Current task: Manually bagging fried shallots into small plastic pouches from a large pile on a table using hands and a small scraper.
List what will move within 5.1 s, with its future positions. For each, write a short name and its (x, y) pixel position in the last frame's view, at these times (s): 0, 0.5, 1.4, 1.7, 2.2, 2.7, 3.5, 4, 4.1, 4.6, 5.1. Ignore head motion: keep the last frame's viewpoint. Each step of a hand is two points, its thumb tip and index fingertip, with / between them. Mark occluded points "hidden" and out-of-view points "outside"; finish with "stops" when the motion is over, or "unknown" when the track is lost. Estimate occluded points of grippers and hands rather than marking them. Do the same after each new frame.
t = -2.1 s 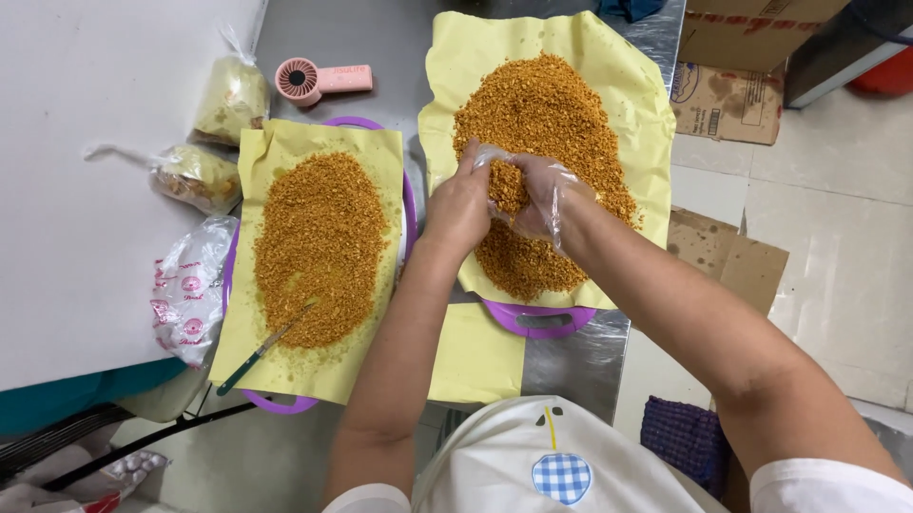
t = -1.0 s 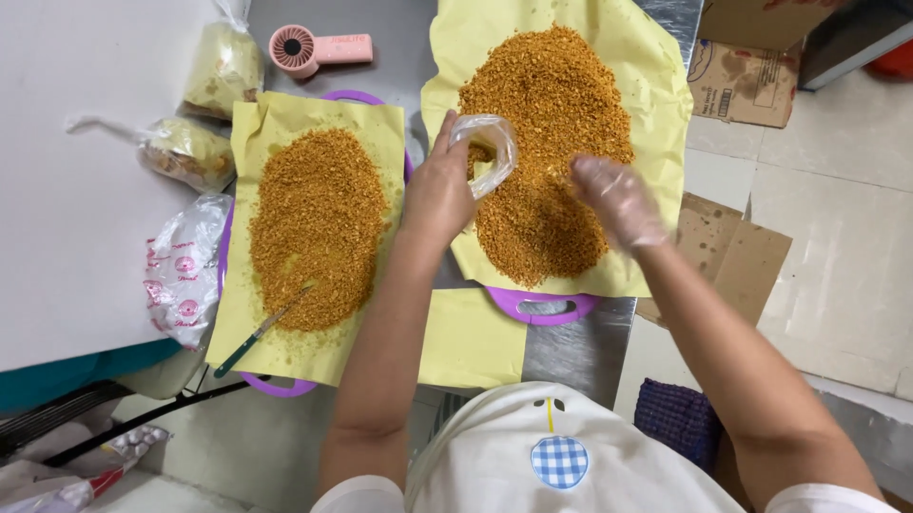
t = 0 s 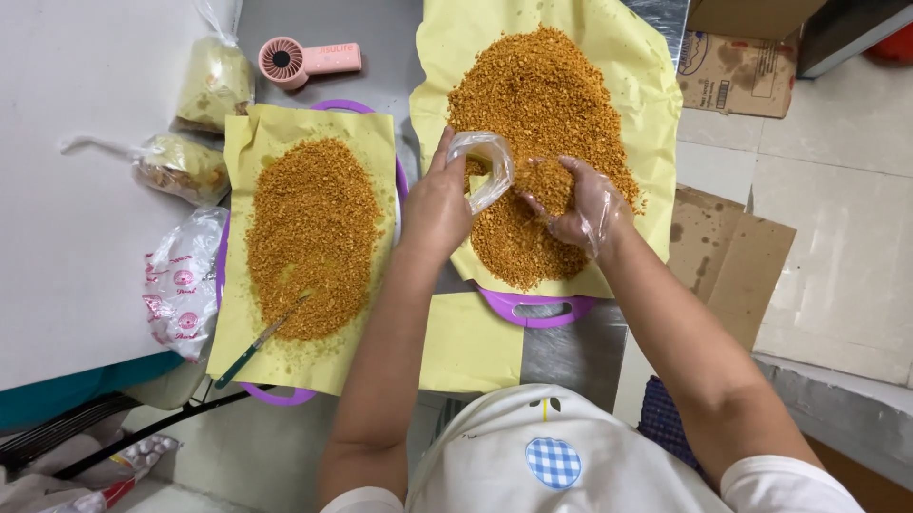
clear plastic pouch lined with yellow paper: (482, 170) (497, 167) (467, 172) (449, 168) (458, 172) (451, 172) (468, 166) (461, 164) stops
left hand: (449, 202)/(464, 157) (472, 202)/(487, 155) (431, 210)/(445, 161) (434, 201)/(441, 155) (432, 208)/(440, 159) (424, 202)/(434, 176) (436, 187)/(454, 154) (457, 199)/(456, 151) (460, 201)/(456, 150) (433, 213)/(449, 148) (442, 206)/(440, 144)
right hand: (558, 154)/(546, 159) (550, 138)/(533, 145) (453, 123)/(454, 148) (490, 108)/(470, 133) (489, 177)/(509, 138) (504, 203)/(495, 188) (558, 142)/(536, 142) (480, 141)/(474, 149) (479, 139)/(475, 147) (438, 128)/(437, 138) (552, 128)/(529, 135)

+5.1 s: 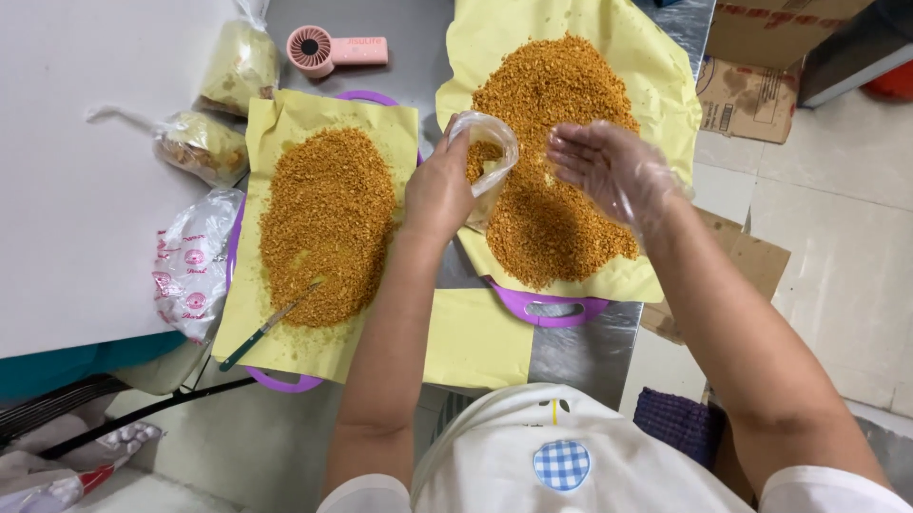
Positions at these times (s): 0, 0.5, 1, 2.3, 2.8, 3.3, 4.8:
clear plastic pouch lined with yellow paper: (485, 160) (476, 173) (493, 167) (485, 167) (468, 184) (439, 246) (442, 234)
left hand: (465, 199)/(468, 138) (447, 200)/(460, 149) (473, 211)/(490, 163) (466, 210)/(475, 157) (469, 226)/(450, 151) (423, 276)/(430, 219) (428, 255)/(426, 223)
right hand: (583, 127)/(556, 133) (509, 234)/(523, 190) (564, 168)/(559, 174) (474, 122)/(482, 142) (469, 115)/(449, 156) (395, 221)/(420, 224) (538, 221)/(535, 222)

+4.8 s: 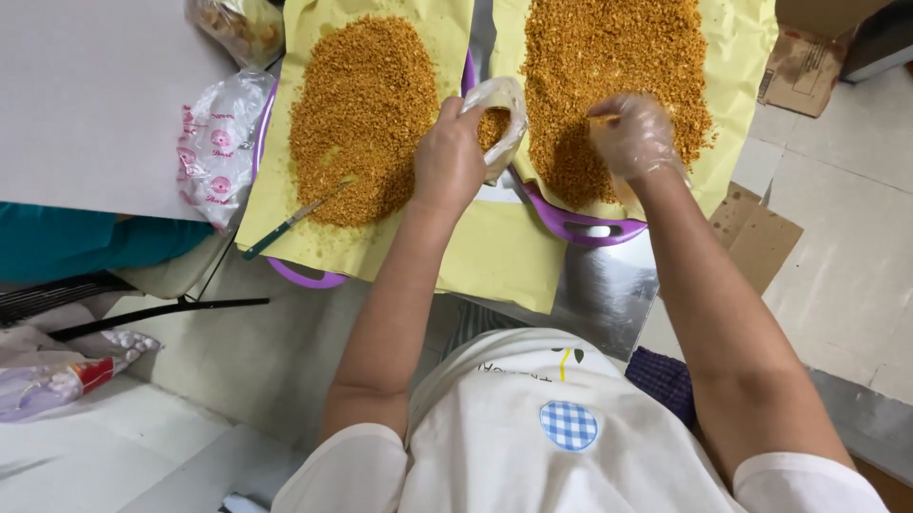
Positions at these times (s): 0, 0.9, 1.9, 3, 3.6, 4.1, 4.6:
clear plastic pouch lined with yellow paper: (496, 125) (486, 139) (488, 144) (533, 118) (493, 126) stops
yellow paper sheet: (499, 254) (499, 254) (499, 254) (499, 254) (499, 254) (504, 250) (503, 232)
stack of yellow paper sheets: (499, 256) (499, 256) (499, 256) (499, 256) (499, 256) (502, 255) (486, 272)
left hand: (479, 147)/(482, 111) (450, 126)/(465, 103) (464, 136)/(467, 124) (507, 132)/(509, 112) (457, 206)/(460, 196) (476, 258)/(461, 240) (453, 236)/(457, 222)
right hand: (598, 123)/(596, 122) (527, 116)/(525, 78) (529, 110)/(525, 88) (567, 104)/(559, 93) (562, 87)/(560, 60) (622, 161)/(624, 148) (596, 217)/(595, 198)

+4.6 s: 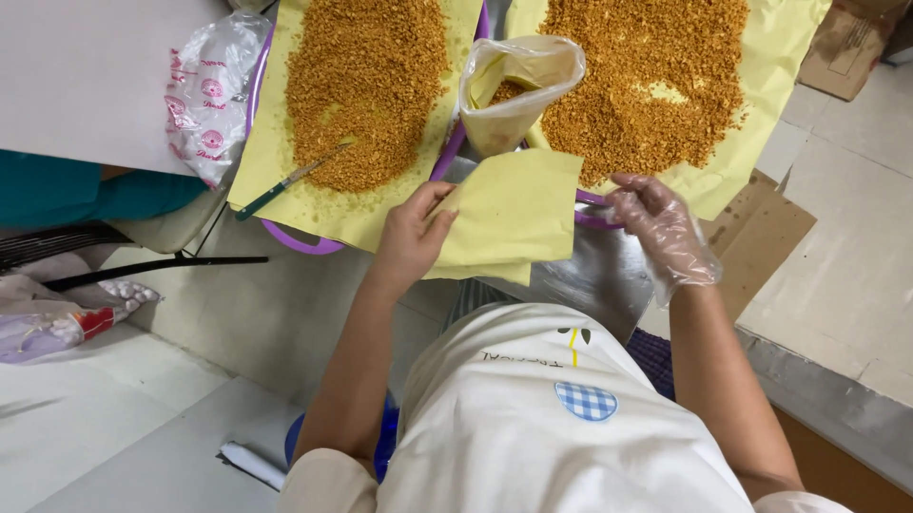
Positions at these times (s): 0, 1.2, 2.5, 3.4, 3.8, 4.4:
yellow paper sheet: (509, 208) (589, 247) (719, 167) (565, 198) (550, 187) (563, 176)
stack of yellow paper sheets: (488, 249) (504, 269) (482, 230) (486, 236) stops
left hand: (456, 209)/(461, 194) (580, 189)/(571, 191) (441, 205)/(417, 184) (506, 188)/(503, 176) (496, 181)/(481, 159) (528, 169)/(525, 120)
right hand: (610, 198)/(611, 177) (594, 188)/(593, 179) (830, 89)/(827, 141) (618, 183)/(633, 182) (575, 182)/(606, 195) (601, 176)/(604, 192)

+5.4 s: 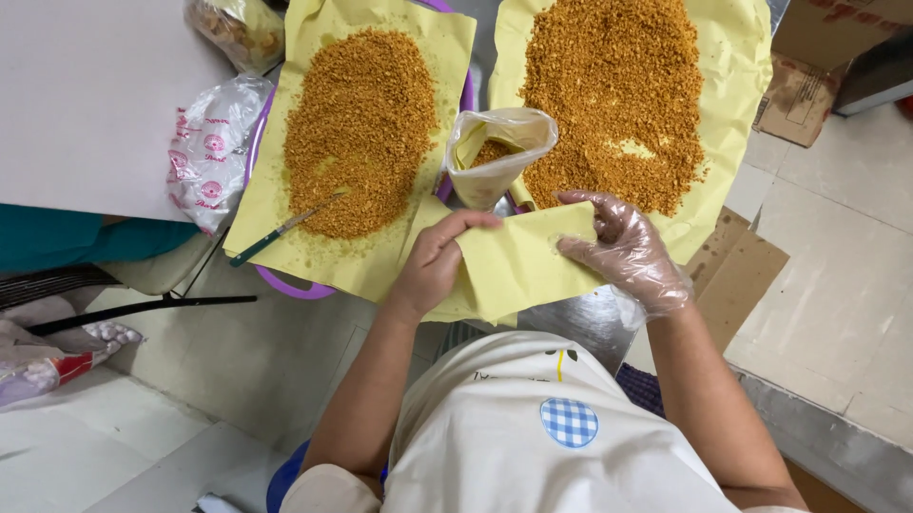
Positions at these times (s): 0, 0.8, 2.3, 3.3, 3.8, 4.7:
clear plastic pouch lined with yellow paper: (495, 152) (495, 152) (502, 154) (507, 152) (508, 151) (514, 155)
yellow paper sheet: (528, 259) (505, 239) (502, 134) (519, 151) stops
left hand: (462, 230)/(488, 218) (495, 251)/(489, 224) (500, 177)/(528, 161) (511, 185)/(514, 184) (510, 170)/(512, 161) (491, 159)/(497, 165)
right hand: (551, 254)/(562, 197) (544, 226)/(538, 228) (510, 153)/(510, 117) (512, 173)/(503, 127) (515, 186)/(503, 131) (535, 182)/(504, 122)

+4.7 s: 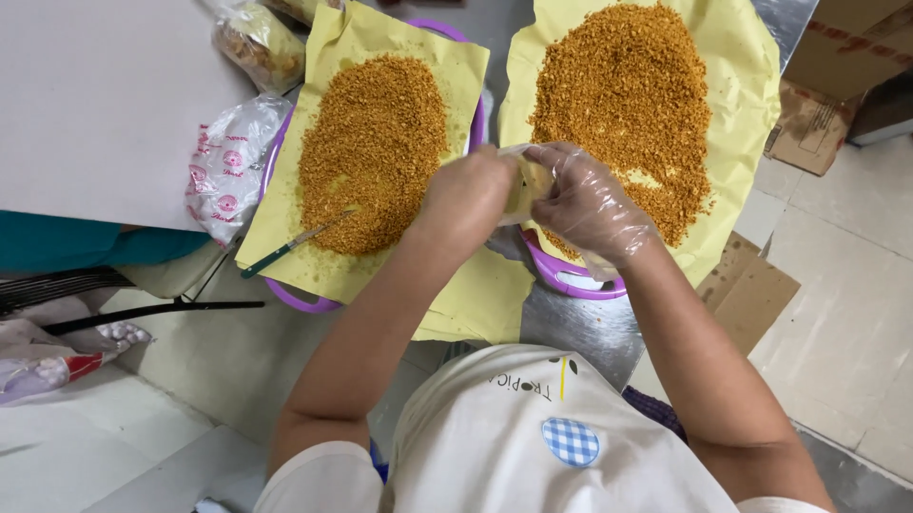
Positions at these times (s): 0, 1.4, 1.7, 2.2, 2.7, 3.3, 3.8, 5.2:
clear plastic pouch lined with yellow paper: (522, 185) (509, 179) (513, 178) (520, 140) (533, 81) (588, 117) (573, 140) (538, 133)
yellow paper sheet: (525, 187) (506, 180) (510, 180) (517, 137) (530, 77) (593, 118) hidden hidden
left hand: (500, 188)/(505, 193) (477, 181)/(499, 142) (484, 180)/(509, 139) (479, 143)/(510, 79) (493, 69)/(523, 4) (564, 113)/(608, 72) (584, 115)/(627, 88) (597, 126)/(629, 108)
right hand: (541, 214)/(513, 156) (578, 175)/(585, 155) (626, 154)/(606, 157) (646, 166)/(629, 161) (673, 154)/(653, 173) (697, 103)/(668, 99) (641, 99)/(622, 111) (617, 121)/(606, 128)

